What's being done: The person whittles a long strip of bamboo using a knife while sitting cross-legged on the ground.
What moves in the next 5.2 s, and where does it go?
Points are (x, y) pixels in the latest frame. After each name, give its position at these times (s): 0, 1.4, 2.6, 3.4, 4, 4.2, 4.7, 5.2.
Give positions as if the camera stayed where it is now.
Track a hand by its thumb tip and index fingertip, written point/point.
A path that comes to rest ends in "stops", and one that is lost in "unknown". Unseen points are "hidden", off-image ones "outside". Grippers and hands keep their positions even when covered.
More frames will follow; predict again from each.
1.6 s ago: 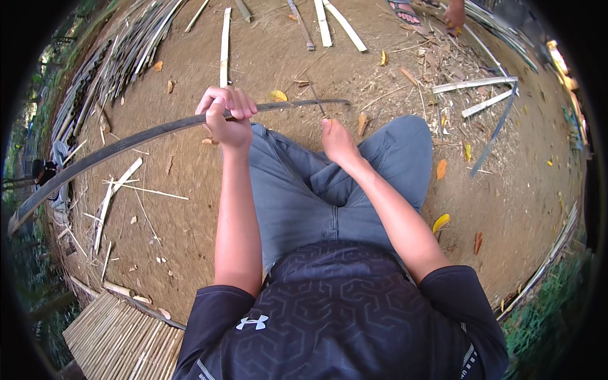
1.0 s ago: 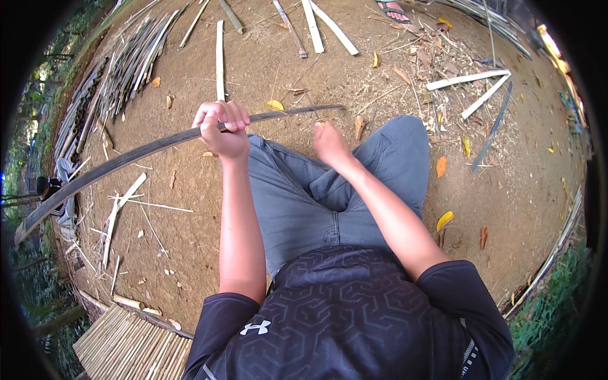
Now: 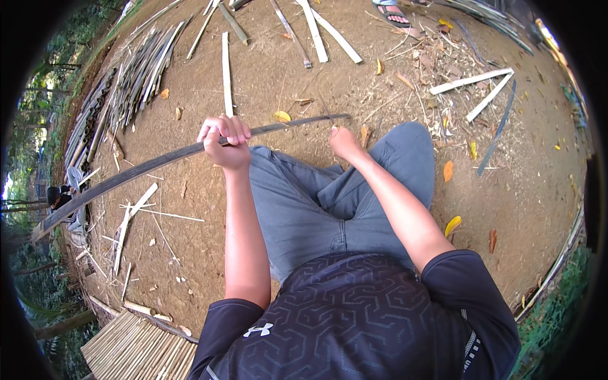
long dark bamboo strip: hidden (198, 145) (195, 154) (204, 157) (205, 147) stops
yellow-handled knife: (333, 122) (336, 121) (321, 126) (324, 126) (328, 126) (315, 130) stops
right hand: (332, 127)/(335, 142) (337, 130)/(340, 141) (325, 134)/(327, 146) (327, 133)/(330, 141) (328, 131)/(331, 141) (320, 135)/(324, 147) stops

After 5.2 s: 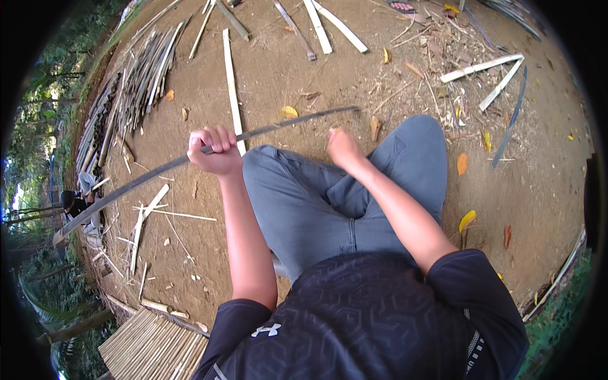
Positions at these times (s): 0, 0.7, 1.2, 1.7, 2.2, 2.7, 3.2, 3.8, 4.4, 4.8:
long dark bamboo strip: (211, 148) (217, 140) (214, 139) (212, 144) (210, 133) (216, 128) (215, 132) (208, 134) (209, 121) (220, 96)
yellow-handled knife: (332, 125) (359, 116) (362, 114) (360, 117) (333, 120) (348, 119) (353, 117) (357, 122) (359, 116) (342, 70)
left hand: (196, 139)/(208, 144) (201, 131)/(213, 138) (198, 127)/(211, 134) (197, 137)/(209, 144) (200, 117)/(211, 127) (209, 111)/(221, 123) (209, 113)/(219, 124) (202, 113)/(212, 126) (194, 97)/(217, 110) (212, 76)/(226, 92)
right hand: (333, 130)/(339, 137) (356, 123)/(358, 126) (359, 124)/(359, 126) (350, 132)/(351, 133) (334, 124)/(340, 130) (345, 126)/(350, 138) (350, 122)/(354, 130) (351, 134)/(351, 133) (357, 117)/(355, 128) (323, 102)/(334, 88)

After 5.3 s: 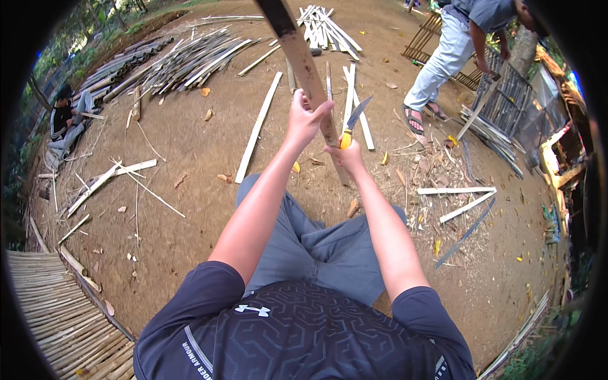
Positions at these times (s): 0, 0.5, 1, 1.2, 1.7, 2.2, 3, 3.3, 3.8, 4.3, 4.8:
long dark bamboo strip: (313, 90) (343, 63) (309, 56) (295, 80) (291, 149) (285, 150) (285, 91) (289, 83) (265, 80) (275, 107) (246, 145)
yellow-handled knife: (349, 130) (362, 67) (341, 34) (336, 54) (324, 135) (336, 156) (365, 185) (346, 184) (357, 192) (356, 176) (291, 163)
left hand: (330, 99)/(318, 96) (319, 199)/(317, 195) (332, 201)/(331, 198) (307, 191)/(306, 189) (282, 192)/(268, 177) (269, 139)/(278, 145) (256, 42)/(259, 64) (258, 43)/(256, 42) (274, 58)/(281, 73) (273, 75)/(272, 96) (225, 122)/(229, 138)
right hand: (325, 147)/(339, 140) (336, 78)/(348, 80) (316, 32)/(311, 40) (312, 53)/(311, 59) (308, 128)/(308, 133) (321, 153)/(322, 161) (356, 191)/(359, 196) (345, 190)/(343, 194) (356, 194)/(352, 197) (358, 177)/(350, 185) (298, 169)/(300, 183)

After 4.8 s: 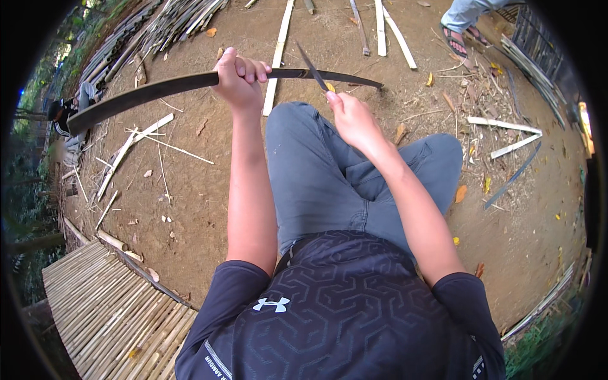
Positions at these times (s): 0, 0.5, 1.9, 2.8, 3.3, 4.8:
long dark bamboo strip: (261, 73) (265, 70) (275, 66) (277, 58) (280, 51) (346, 1)
yellow-handled knife: (325, 86) (334, 82) (353, 82) (387, 100) (387, 99) (373, 117)
left hand: (228, 52)/(237, 70) (228, 51)/(236, 71) (218, 45)/(225, 66) (218, 32)/(222, 54) (216, 25)/(219, 46) outside
right hand: (334, 94)/(339, 110) (331, 88)/(338, 100) (351, 87)/(356, 94) (388, 100)/(387, 105) (386, 102)/(386, 108) (410, 280)/(412, 275)

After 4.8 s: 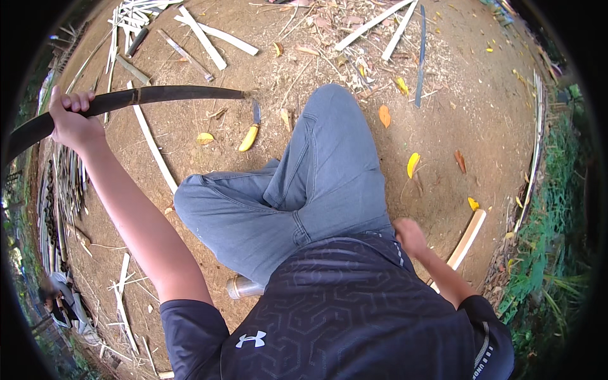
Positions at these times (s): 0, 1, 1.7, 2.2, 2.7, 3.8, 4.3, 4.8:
long dark bamboo strip: (119, 99) (127, 60) (134, 49) (135, 61) (144, 75) hidden hidden (129, 35)
short thick bamboo log: (245, 287) (411, 240) (409, 223) (409, 225) (413, 228) (397, 201) (406, 213) (406, 202)
left hand: (59, 89)/(65, 109) (75, 35)/(74, 55) (90, 14)/(86, 34) (88, 25)/(84, 50) (94, 37)/(98, 57) unknown
right hand: (399, 228)/(397, 223) (386, 236)/(388, 236) (381, 228)/(385, 226) (383, 249)/(380, 232) (383, 246)/(380, 229) (384, 246)/(375, 234) (392, 272)/(384, 253) (387, 264)/(381, 242)

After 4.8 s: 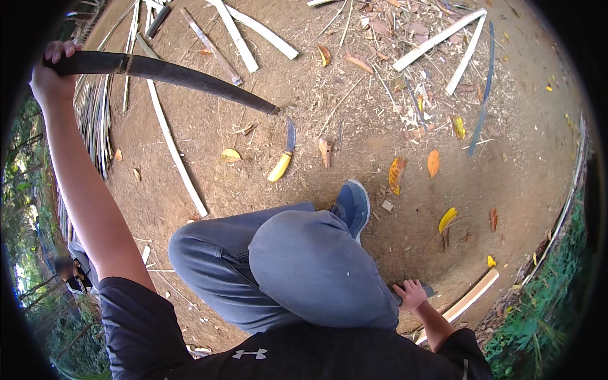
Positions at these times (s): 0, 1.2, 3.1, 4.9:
long dark bamboo strip: (114, 63) (109, 94) (115, 156) (109, 113)
short thick bamboo log: (425, 292) hidden (218, 337) (382, 296)
right hand: (395, 306)/(395, 286) (384, 292)/(382, 282) (395, 277)/(389, 265) (405, 271)/(400, 263)

